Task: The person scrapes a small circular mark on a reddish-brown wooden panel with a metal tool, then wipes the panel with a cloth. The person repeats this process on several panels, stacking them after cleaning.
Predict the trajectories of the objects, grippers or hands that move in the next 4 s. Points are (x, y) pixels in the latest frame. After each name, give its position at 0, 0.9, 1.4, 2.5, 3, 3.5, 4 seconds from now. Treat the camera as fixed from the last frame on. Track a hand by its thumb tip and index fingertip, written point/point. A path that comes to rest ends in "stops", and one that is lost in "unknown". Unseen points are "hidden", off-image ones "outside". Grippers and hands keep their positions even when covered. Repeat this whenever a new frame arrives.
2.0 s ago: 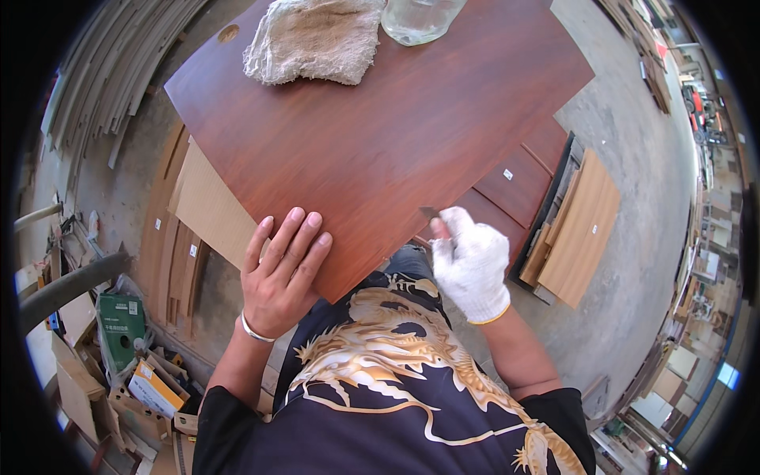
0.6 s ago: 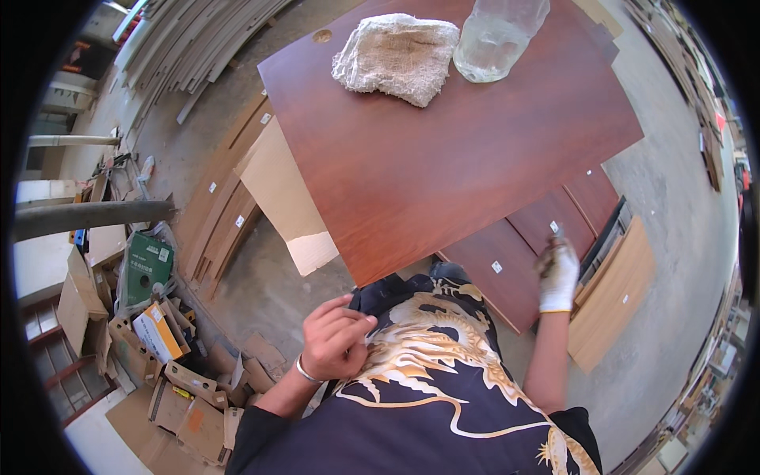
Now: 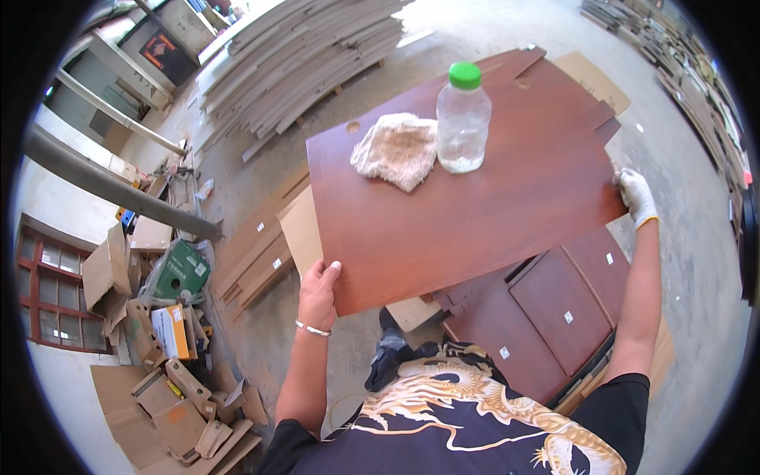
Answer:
reddish-brown wooden panel with two round holes: (457, 190) (468, 185) (461, 195) (466, 202) (471, 200) (476, 209) (479, 210)
small metal scraper blade: (617, 179) (579, 321) (488, 344) (602, 260) (594, 268) (610, 257) (572, 285)
left hand: (337, 262)/(341, 254) (340, 123)/(338, 132) (349, 119)/(341, 105) (389, 241)/(389, 215) (391, 246)/(389, 220) (401, 312)/(412, 319) (403, 306)/(416, 315)
right hand: (617, 173)/(614, 177) (579, 322)/(574, 325) (482, 352)/(474, 357) (612, 270)/(611, 268) (602, 277)/(602, 275) (617, 266)/(615, 263) (580, 301)/(580, 294)

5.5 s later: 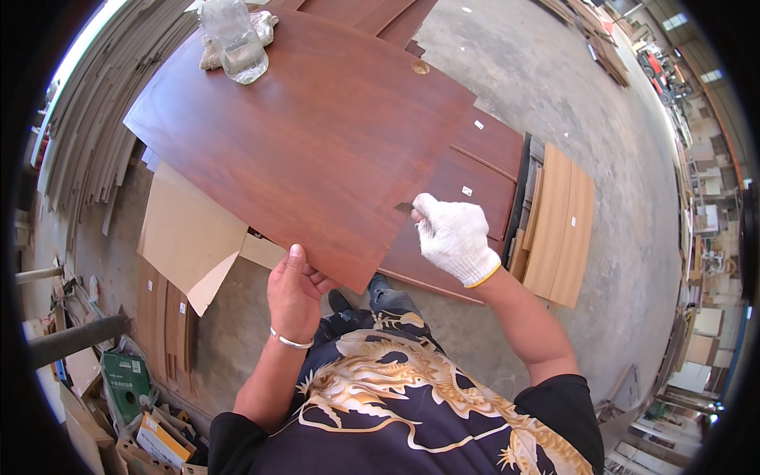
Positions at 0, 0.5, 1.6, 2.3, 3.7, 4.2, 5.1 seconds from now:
reddish-brown wooden panel with two round holes: (306, 125) (306, 125) (303, 128) (309, 122) (272, 144) (268, 144) (284, 139)
small metal scraper blade: (405, 209) (392, 235) (368, 292) (446, 223) (409, 158) (395, 107) (470, 196)
left hand: (295, 244)/(317, 243) (294, 244)/(318, 245) (301, 239)/(323, 233) (373, 275)/(374, 271) (188, 310)/(202, 315) (194, 317)/(209, 321) (229, 323)/(244, 322)
right hand: (425, 216)/(424, 212) (412, 247)/(409, 242) (383, 300)/(380, 295) (449, 218)/(445, 221) (422, 170)/(408, 166) (385, 114)/(390, 123) (481, 203)/(485, 205)

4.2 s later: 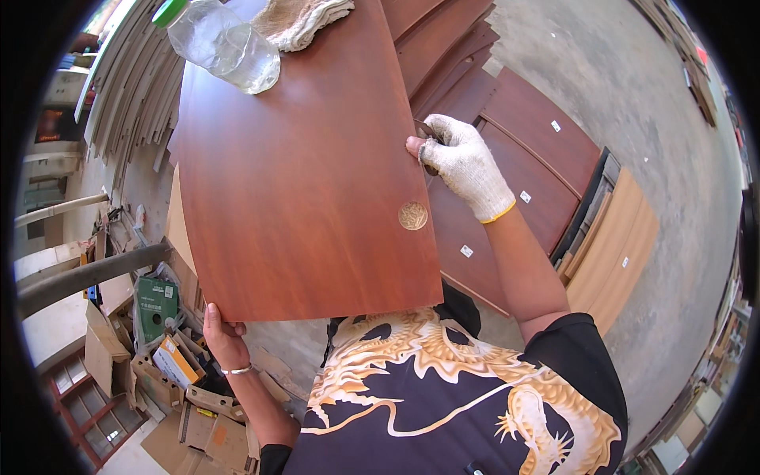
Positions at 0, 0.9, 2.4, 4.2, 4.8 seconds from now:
reddish-brown wooden panel with two round holes: (294, 137) (308, 140) (353, 139) (346, 78) (334, 68)
small metal scraper blade: (424, 131) (489, 256) (529, 218) (390, 190) hidden
left hand: (208, 302)/(220, 305) (234, 315)/(248, 313) (421, 332)/(424, 350) (279, 214)/(270, 184) (286, 215)/(275, 182)
right hand: (408, 141)/(416, 148) (499, 270)/(502, 272) (526, 225)/(511, 231) (393, 198)/(389, 197) (334, 195)/(332, 205)

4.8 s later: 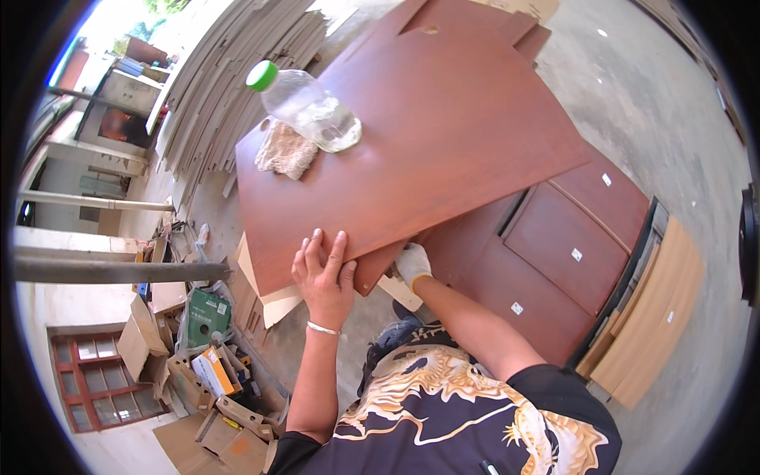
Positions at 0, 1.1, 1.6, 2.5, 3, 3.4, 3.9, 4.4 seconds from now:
stained white cloth: (285, 150) (321, 211) (407, 225) (435, 276) (412, 250) (431, 285) (424, 297) (497, 262)
left hand: (351, 262)/(344, 234) (270, 194)/(307, 182) (400, 311)/(428, 257) (391, 292)/(416, 286) (426, 278)/(432, 235) (399, 231)/(445, 226) (440, 255)/(443, 240) (352, 148)/(328, 121)
right hand: (395, 247)/(393, 257) (350, 329)/(359, 310) (428, 276)/(448, 217) (493, 276)/(477, 245) (424, 359)/(458, 244) (523, 323)/(464, 282) (443, 364)/(440, 244) (514, 283)/(524, 253)

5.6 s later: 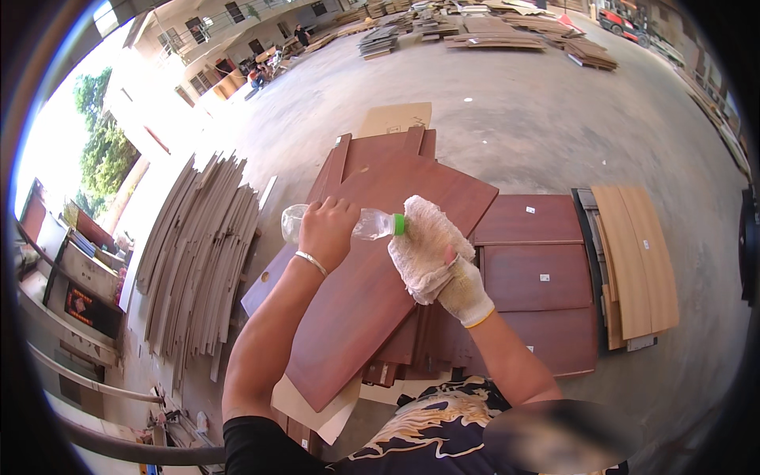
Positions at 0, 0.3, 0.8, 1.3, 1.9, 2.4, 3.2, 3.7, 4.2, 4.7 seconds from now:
stained white cloth: (427, 247) (408, 252) (494, 238) (458, 230) (486, 188) (395, 150) (409, 149) (437, 163) (342, 189) (325, 202)
clear plastic bottle with green cap: (342, 223) (328, 258) (296, 253) (295, 234) stops
left hand: (345, 227)/(351, 223) (337, 260)/(337, 251) (317, 258)/(296, 248) (330, 292)/(304, 276) (323, 306)/(303, 293) (337, 307)/(314, 288) (336, 308)/(312, 292) (339, 305)/(316, 288) stops
right hand: (455, 243)/(428, 233) (431, 245)/(398, 242) (489, 266)/(484, 246) (458, 253)/(446, 238) (477, 224)/(466, 204) (401, 160)/(397, 159) (413, 164)/(410, 161) (442, 179)/(434, 170) (347, 191)/(342, 194) (325, 217)/(320, 220)

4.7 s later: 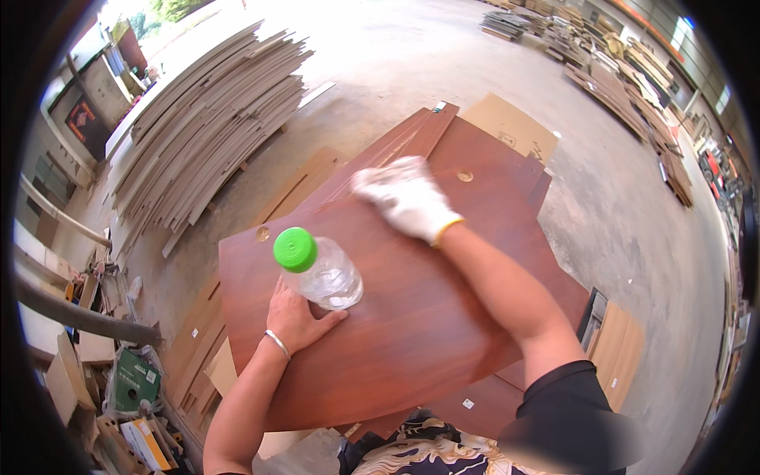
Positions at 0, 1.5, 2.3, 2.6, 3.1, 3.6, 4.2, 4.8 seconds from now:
stained white cloth: (389, 178) (285, 215) (311, 202) (235, 278) (242, 230) (383, 202) (233, 272) (229, 277)
left hand: (342, 316)/(320, 276) (350, 413)/(350, 354) (353, 415)/(354, 356) (353, 414)/(354, 355) (358, 413)/(359, 353) (351, 410)/(352, 354) (330, 408)/(333, 370) (264, 412)/(291, 397)
right hand: (377, 198)/(369, 196) (295, 224)/(287, 216) (301, 212)/(294, 204) (242, 290)/(222, 284) (234, 255)/(231, 244) (362, 217)/(354, 199) (244, 300)/(226, 286) (236, 301)/(222, 283)

